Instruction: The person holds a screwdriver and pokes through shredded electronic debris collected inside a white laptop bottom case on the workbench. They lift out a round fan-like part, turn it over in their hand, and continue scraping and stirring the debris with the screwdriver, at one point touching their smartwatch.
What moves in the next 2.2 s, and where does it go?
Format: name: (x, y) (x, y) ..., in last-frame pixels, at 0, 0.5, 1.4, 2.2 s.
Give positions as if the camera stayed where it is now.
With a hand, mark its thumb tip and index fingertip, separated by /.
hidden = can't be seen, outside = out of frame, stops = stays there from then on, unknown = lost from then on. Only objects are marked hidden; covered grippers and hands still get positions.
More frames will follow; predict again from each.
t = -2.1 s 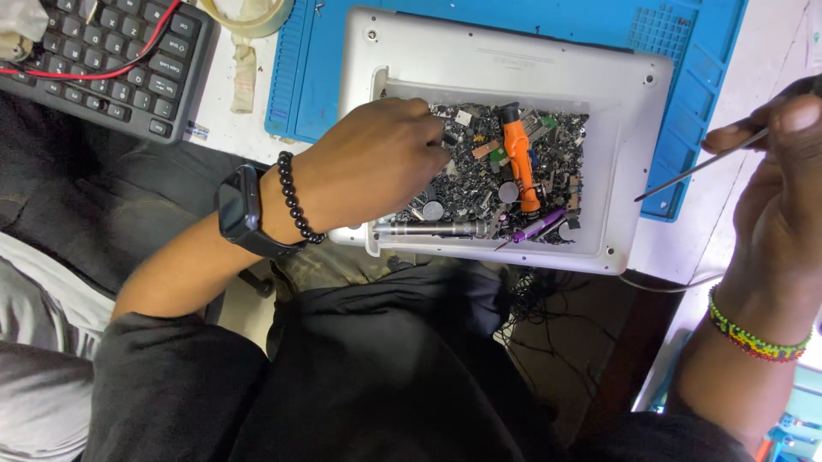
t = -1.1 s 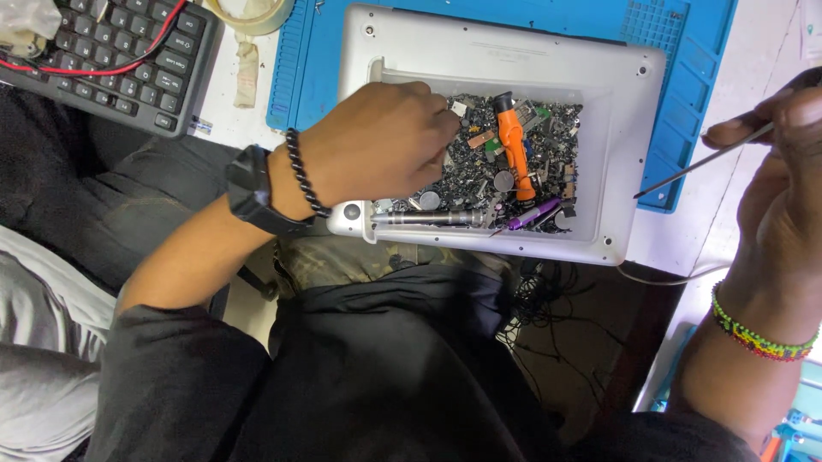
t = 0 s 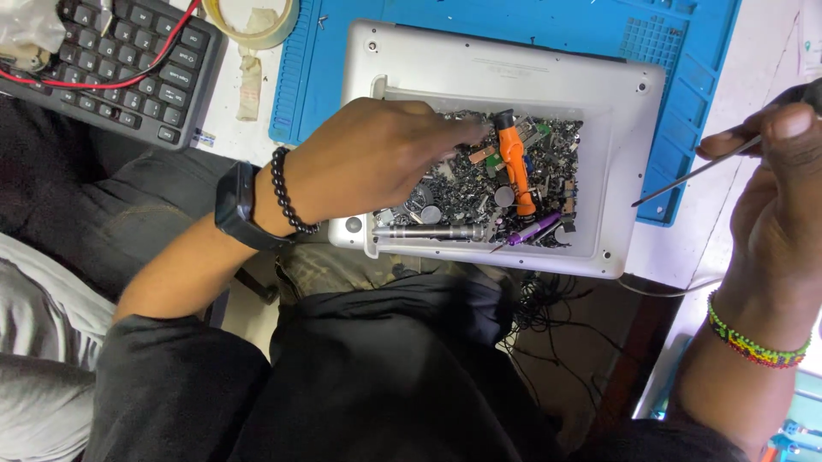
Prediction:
long screwdriver with green-black handle: (753, 141) (762, 146) (804, 155) outside
left hand: (409, 143)/(477, 140) (404, 146)/(442, 156) (470, 201)/(476, 214) (469, 221)/(470, 183)
right hand: (783, 108)/(763, 123) (802, 111)/(773, 120) outside/(800, 151) outside

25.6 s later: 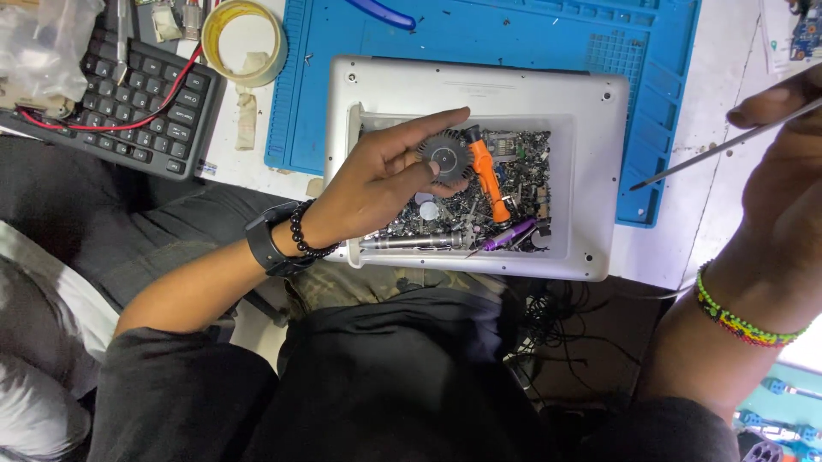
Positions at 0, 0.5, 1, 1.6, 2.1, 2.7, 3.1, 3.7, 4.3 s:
long screwdriver with green-black handle: (773, 124) (751, 129) (658, 87) (570, 93) (579, 96) (657, 90) (656, 96) (694, 140) (656, 160)
left hand: (439, 164)/(465, 112) (449, 183)/(475, 130) (448, 172)/(472, 113) (446, 164)/(468, 110) (446, 171)/(468, 110) (459, 191)/(477, 128) (463, 178)/(469, 153) (458, 182)/(465, 176) (460, 189)/(462, 173)
right hand: outside/(818, 72) outside/(778, 96) (632, 101)/(693, 58) (524, 100)/(581, 73) (541, 105)/(595, 68) (624, 99)/(696, 52) (629, 101)/(688, 66) (675, 152)/(737, 79) (619, 164)/(675, 125)

